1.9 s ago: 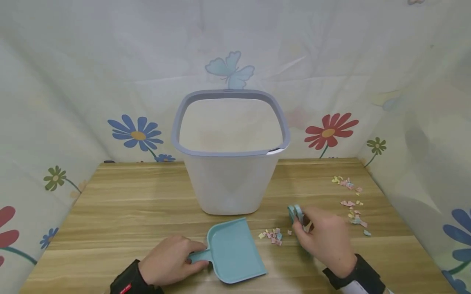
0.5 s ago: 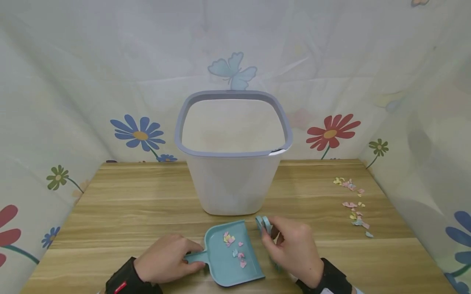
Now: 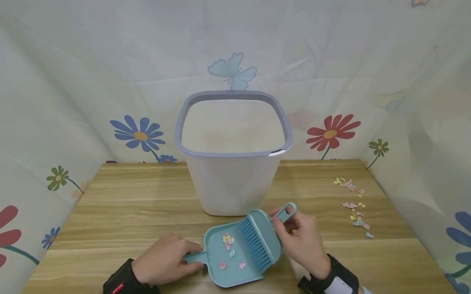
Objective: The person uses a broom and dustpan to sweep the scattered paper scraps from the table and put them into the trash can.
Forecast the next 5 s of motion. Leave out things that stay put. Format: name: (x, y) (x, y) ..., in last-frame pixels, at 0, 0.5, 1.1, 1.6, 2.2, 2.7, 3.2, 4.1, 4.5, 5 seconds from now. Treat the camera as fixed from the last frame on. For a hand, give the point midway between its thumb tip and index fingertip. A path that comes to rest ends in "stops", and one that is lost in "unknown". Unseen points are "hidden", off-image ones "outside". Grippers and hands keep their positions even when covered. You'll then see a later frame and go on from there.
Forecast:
light blue dustpan: (230, 256) (201, 256) (151, 219) (122, 162) (140, 106) (183, 93) (218, 114) (230, 120) (219, 110) (175, 100)
light blue hand broom: (261, 238) (305, 239) (322, 243) (324, 243) (321, 244) stops
bunch of pastel paper scraps: (230, 249) (202, 249) (154, 213) (125, 160) (132, 113) (174, 120) (211, 141) hidden hidden hidden
left hand: (208, 261) (183, 254) (127, 225) (97, 179) (112, 129) (157, 117) (193, 129) (204, 130) (193, 127) (152, 132)
right hand: (275, 214) (320, 215) (338, 220) (341, 219) (339, 220) stops

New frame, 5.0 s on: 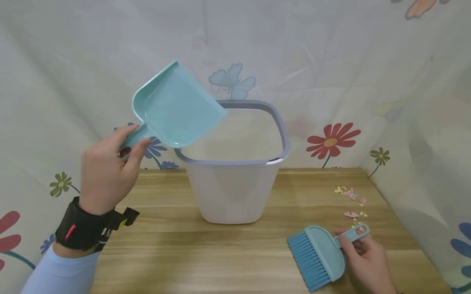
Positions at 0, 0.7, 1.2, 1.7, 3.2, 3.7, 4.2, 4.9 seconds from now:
light blue dustpan: (175, 106) (142, 202) (189, 265) (228, 266) (243, 254) stops
light blue hand broom: (320, 256) (320, 256) (319, 255) (336, 234) (307, 223) (340, 210) (327, 215) (296, 217)
bunch of pastel paper scraps: (354, 216) (354, 216) (354, 216) (354, 216) (299, 228) (299, 231) (299, 231) (281, 241)
left hand: (152, 137) (115, 220) (163, 270) (205, 263) (222, 250) stops
right hand: (339, 231) (340, 231) (339, 231) (355, 217) (317, 219) (348, 199) (333, 214) (303, 206)

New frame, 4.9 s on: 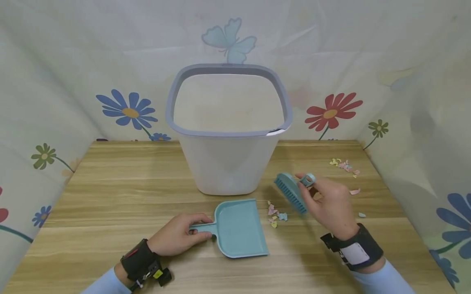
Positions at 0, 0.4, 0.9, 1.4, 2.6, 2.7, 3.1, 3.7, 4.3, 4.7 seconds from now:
light blue dustpan: (240, 229) (240, 229) (240, 229) (240, 229) (240, 230) (240, 230) (240, 230) (241, 231) (223, 235) (182, 223)
light blue hand broom: (292, 192) (278, 206) (294, 201) (292, 209) (275, 210) (278, 211) (276, 220) (260, 216) (295, 220) (317, 219)
bunch of pastel paper scraps: (276, 215) (273, 221) (227, 236) (227, 236) (227, 236) (227, 236) (227, 236) (227, 236) (209, 238) (169, 227)
left hand: (218, 227) (218, 227) (218, 227) (218, 227) (219, 226) (219, 227) (219, 229) (220, 230) (200, 231) (156, 221)
right hand: (300, 181) (287, 213) (303, 194) (294, 203) (286, 194) (288, 195) (280, 201) (260, 207) (311, 200) (335, 200)

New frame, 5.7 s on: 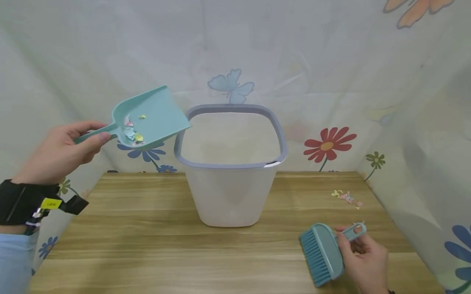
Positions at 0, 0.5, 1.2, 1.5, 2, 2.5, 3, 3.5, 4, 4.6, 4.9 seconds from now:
light blue dustpan: (149, 118) (202, 116) (224, 124) (227, 126) (202, 120) (213, 179) (231, 251) (234, 266) (233, 265) (239, 264) (239, 263)
light blue hand broom: (325, 253) (325, 254) (325, 255) (325, 255) (325, 255) (325, 254) (328, 253) (361, 200) (353, 195) (332, 210) (356, 196)
bunch of pastel paper scraps: (133, 132) (190, 136) (216, 146) hidden hidden hidden hidden hidden hidden hidden hidden
bunch of pastel paper scraps: (347, 198) (347, 198) (347, 198) (347, 198) (347, 198) (347, 198) (347, 198) (347, 198) (345, 197) (329, 214) (338, 217)
left hand: (120, 137) (177, 129) (201, 137) (201, 139) (173, 144) (173, 192) (195, 249) (206, 266) (209, 265) (216, 260) (217, 259)
right hand: (339, 228) (340, 228) (341, 228) (340, 228) (341, 230) (341, 230) (345, 227) (373, 197) (361, 195) (348, 214) (367, 195)

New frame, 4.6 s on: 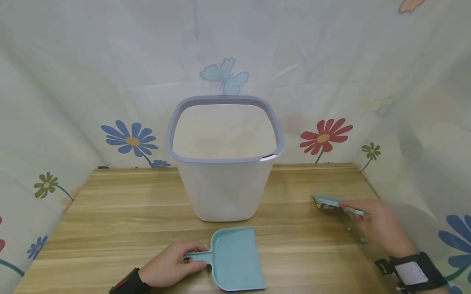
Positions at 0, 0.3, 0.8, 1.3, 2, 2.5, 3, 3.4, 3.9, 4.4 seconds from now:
light blue hand broom: (329, 203) (353, 188) (381, 205) (339, 199) (311, 194) (295, 194) (295, 221) (310, 208) (294, 226) (268, 233)
bunch of pastel paper scraps: (326, 207) (335, 210) (335, 210) (324, 207) (293, 212) (293, 213) (292, 231) (293, 227) (286, 229) (263, 235)
right hand: (344, 206) (363, 187) (380, 205) (340, 196) (317, 188) (311, 200) (313, 223) (319, 200) (296, 210) (270, 229)

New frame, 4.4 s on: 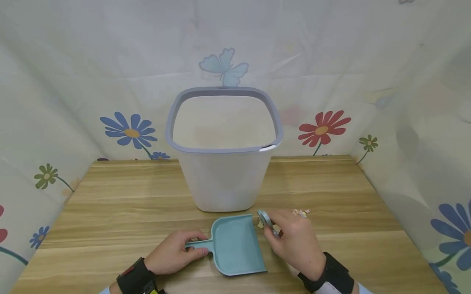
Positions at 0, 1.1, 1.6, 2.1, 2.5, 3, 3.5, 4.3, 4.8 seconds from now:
light blue dustpan: (237, 245) (233, 248) (232, 249) (232, 248) (232, 249) (232, 249) (231, 248) (171, 238) (115, 170)
light blue hand broom: (266, 222) (271, 230) (256, 234) (270, 224) (266, 231) (256, 235) (254, 234) (287, 239) (290, 242)
bunch of pastel paper scraps: (261, 225) (251, 243) (240, 241) (233, 242) (233, 242) (233, 242) (227, 243) (168, 234) (114, 169)
left hand: (214, 245) (209, 249) (209, 250) (208, 250) (208, 250) (209, 250) (207, 248) (143, 236) (83, 184)
right hand: (269, 219) (272, 215) (266, 214) (275, 205) (267, 215) (253, 224) (261, 214) (298, 215) (306, 217)

